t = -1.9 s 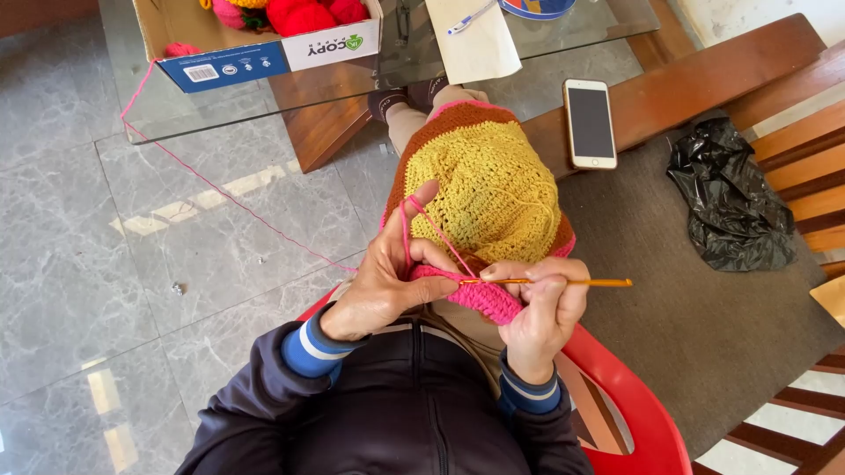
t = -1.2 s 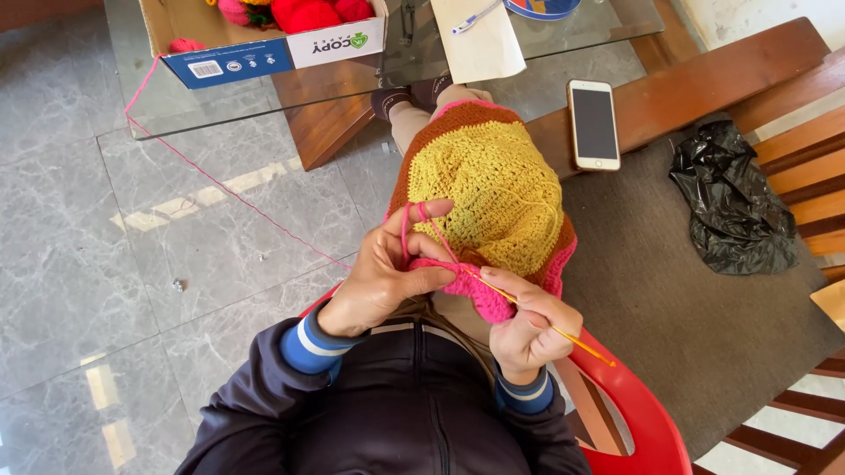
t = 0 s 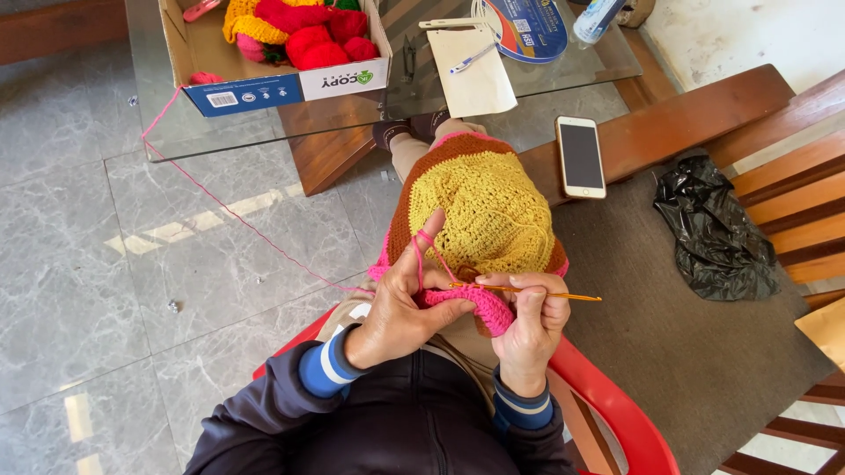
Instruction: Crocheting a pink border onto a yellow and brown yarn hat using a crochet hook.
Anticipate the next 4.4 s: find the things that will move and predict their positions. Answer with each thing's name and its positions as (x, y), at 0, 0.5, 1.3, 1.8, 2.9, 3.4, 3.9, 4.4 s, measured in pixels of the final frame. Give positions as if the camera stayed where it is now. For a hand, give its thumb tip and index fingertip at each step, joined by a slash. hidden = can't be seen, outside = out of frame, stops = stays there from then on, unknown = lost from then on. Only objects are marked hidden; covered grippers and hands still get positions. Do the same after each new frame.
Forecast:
orange metal crochet hook: (527, 292) (486, 315) (515, 302) (536, 305) (539, 321) stops
pink yarn strand: (420, 251) (419, 249) (424, 253) (391, 248) (413, 236) (423, 247) stops
left hand: (476, 306)/(439, 213) (471, 305)/(432, 213) (465, 311)/(451, 223) (408, 250)/(410, 263) (454, 300)/(444, 200) (453, 318)/(466, 223) (461, 321)/(455, 215) (452, 317)/(470, 234)
right hand: (545, 291)/(519, 283) (469, 315)/(470, 304) (526, 293)/(506, 293) (557, 299)/(530, 300) (545, 321)/(533, 309) (557, 326)/(531, 313) (556, 330)/(535, 317) (558, 334)/(538, 319)

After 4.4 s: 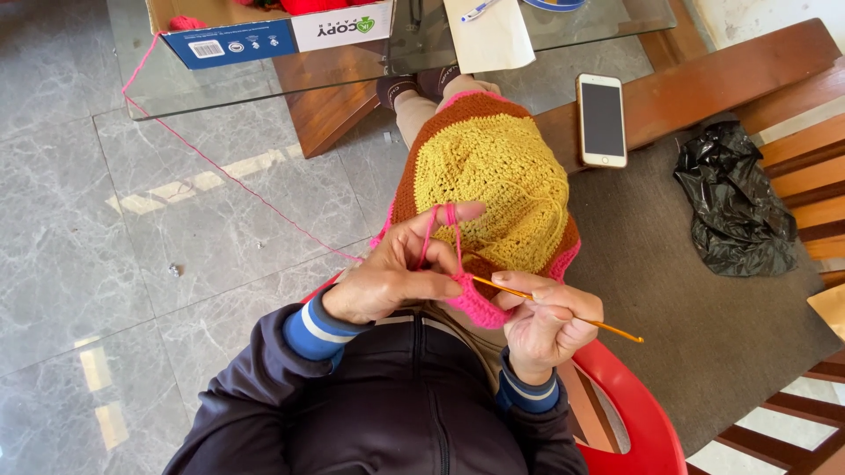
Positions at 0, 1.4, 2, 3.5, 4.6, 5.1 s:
orange metal crochet hook: (554, 307) (544, 275) (554, 275) (539, 268) (515, 310) (513, 288)
pink yarn strand: (430, 227) (433, 221) (432, 225) (416, 228) (408, 222) (415, 216)
left hand: (459, 297)/(481, 208) (486, 285)/(471, 192) (472, 294)/(476, 200) (456, 285)/(461, 208) (451, 269)/(452, 215) (482, 295)/(442, 183)
right hand: (572, 318)/(550, 299) (566, 278)/(542, 272) (580, 277)/(557, 271) (568, 267)/(539, 263) (510, 315)/(500, 288) (513, 292)/(501, 273)

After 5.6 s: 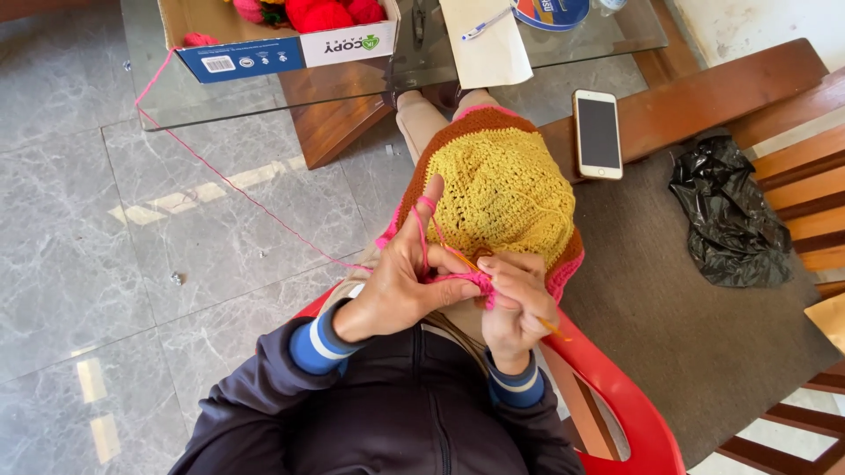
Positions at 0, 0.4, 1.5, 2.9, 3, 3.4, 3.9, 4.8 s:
orange metal crochet hook: (508, 293) (556, 300) (539, 321) (534, 276) (531, 272) (553, 280) (555, 288) (557, 270)
pink yarn strand: (420, 220) (423, 224) (427, 234) (442, 240) (442, 236) (440, 232) (438, 237) (429, 223)
left hand: (484, 294)/(434, 172) (466, 285)/(461, 193) (466, 294)/(476, 217) (488, 293)/(482, 215) (485, 290)/(481, 215) (473, 284)/(484, 215) (457, 281)/(483, 232) (450, 233)/(450, 234)
right hand: (507, 298)/(491, 279) (576, 300)/(547, 298) (540, 323)/(533, 303) (559, 277)/(534, 274) (558, 270)/(533, 270) (578, 283)/(551, 275) (579, 292)/(550, 285) (580, 264)/(551, 269)

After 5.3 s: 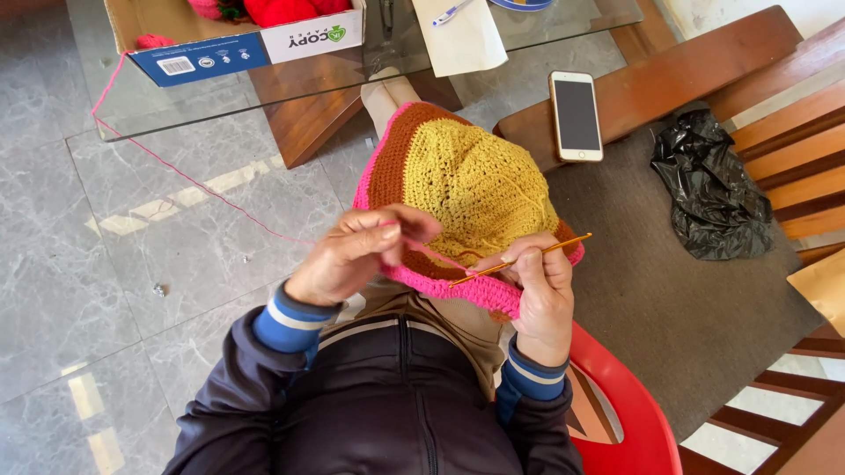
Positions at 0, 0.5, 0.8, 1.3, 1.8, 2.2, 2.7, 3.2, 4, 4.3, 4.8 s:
orange metal crochet hook: (520, 260) (491, 294) (522, 256) (521, 298) (523, 305) (507, 267) (520, 270) (512, 296) (534, 293) (491, 291) (512, 305)
pink yarn strand: (396, 232) (422, 220) (421, 232) (421, 229) (411, 223) (422, 234) (390, 238) (404, 208) (410, 217) (427, 230) (415, 223)
left hand: (394, 228)/(389, 260) (463, 292)/(454, 201) (449, 292)/(458, 226) (449, 271)/(457, 217) (447, 266)/(450, 227) (459, 285)/(461, 247) (385, 243)/(399, 276) (473, 280)/(408, 179) (444, 273)/(447, 197) (472, 290)/(451, 206) (448, 280)/(454, 206)
right hand: (535, 251)/(512, 258) (478, 293)/(482, 274) (547, 250)/(519, 253) (511, 281)/(496, 274) (522, 304)/(513, 289) (521, 264)/(499, 262) (542, 263)/(516, 267) (514, 294)/(506, 279) (547, 292)/(525, 291) (476, 279)/(477, 267) (514, 310)/(510, 293)

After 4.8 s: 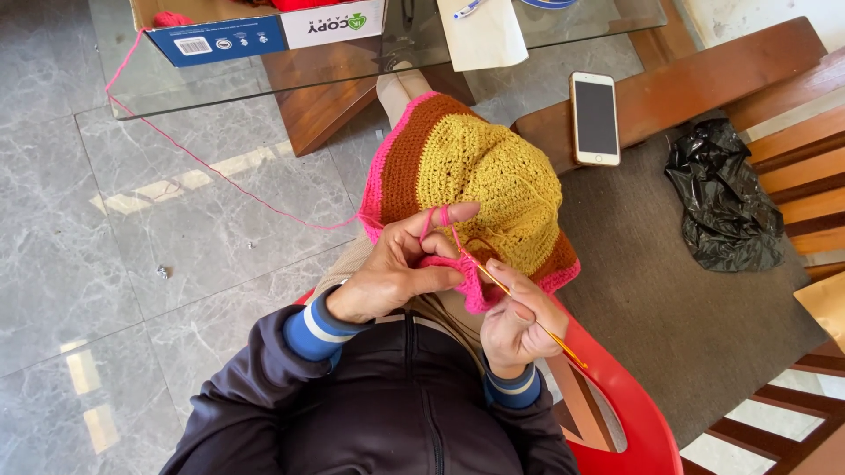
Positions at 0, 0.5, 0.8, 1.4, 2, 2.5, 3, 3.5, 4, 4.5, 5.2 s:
yellow and brown crocheted hat with pink border: (473, 194) (471, 194) (473, 194) (475, 194) (473, 195) (471, 198) (467, 195) (462, 192) (448, 205) (448, 201) (458, 190)
orange metal crochet hook: (524, 309) (539, 305) (533, 306) (528, 260) (524, 263) (578, 272) (558, 256) (486, 236) (525, 261) (567, 240) (616, 295)
pink yarn strand: (430, 220) (433, 227) (434, 225) (449, 231) (441, 247) (419, 208) (402, 223) (371, 140) (343, 240) (259, 171) (359, 210)
left hand: (461, 280)/(471, 205) (448, 276)/(476, 225) (450, 274)/(477, 225) (483, 290)/(492, 222) (465, 275)/(475, 261) (429, 219)/(435, 217) (415, 226)/(398, 230) (386, 112)/(382, 99) (345, 207)/(347, 207) (257, 149)/(249, 162) (407, 33)/(392, 46)
right hand: (528, 314)/(523, 296) (550, 311)/(532, 296) (531, 308)/(524, 290) (543, 256)/(520, 254) (505, 254)/(492, 259) (562, 262)/(550, 273) (543, 249)/(533, 257) (471, 232)/(465, 238) (504, 259)/(496, 265) (549, 229)/(536, 237) (616, 289)/(591, 285)

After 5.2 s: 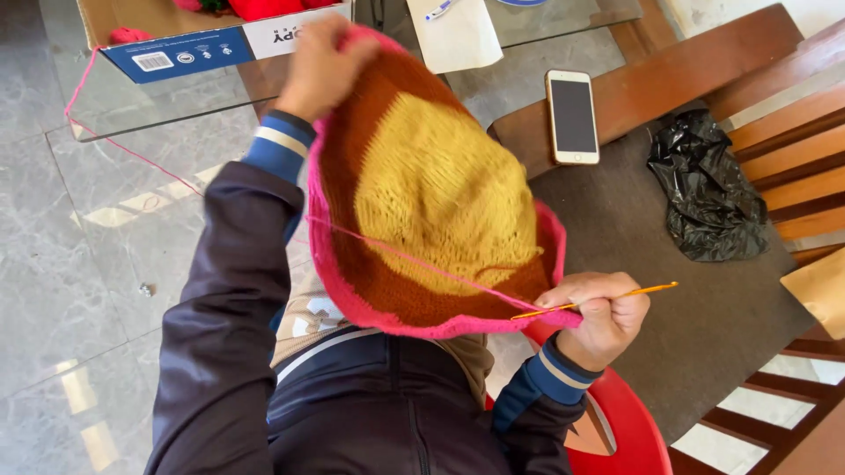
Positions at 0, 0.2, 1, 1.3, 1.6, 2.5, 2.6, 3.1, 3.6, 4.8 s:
yellow and brown crocheted hat with pink border: (433, 198) (409, 173) (423, 195) (427, 192) (428, 190) (420, 192) (417, 192) (419, 195) (414, 192) (414, 190)
orange metal crochet hook: (594, 301) (553, 255) (536, 265) (531, 257) (527, 262) (527, 257) (525, 258) (538, 273) (513, 272) (512, 307)
pink yarn strand: (330, 226) (315, 217) (407, 193) (366, 243) (408, 256) (416, 211) (415, 211) (400, 207) (402, 211) (390, 213)
left hand: (375, 38)/(361, 52) (323, 46)/(305, 20) (423, 232)/(417, 174) (383, 273)/(385, 249) (401, 251)/(386, 281) (455, 288)/(438, 181) (454, 290)/(439, 184) (451, 284)/(412, 177) (446, 286)/(424, 180) (438, 272)/(422, 190)
right hand: (593, 295)/(569, 292) (534, 247)/(527, 253) (531, 257)/(516, 263) (527, 246)/(515, 256) (523, 251)/(506, 252) (554, 250)/(531, 251) (552, 251)/(529, 252) (553, 261)/(538, 269) (535, 275)/(512, 263) (510, 312)/(500, 290)

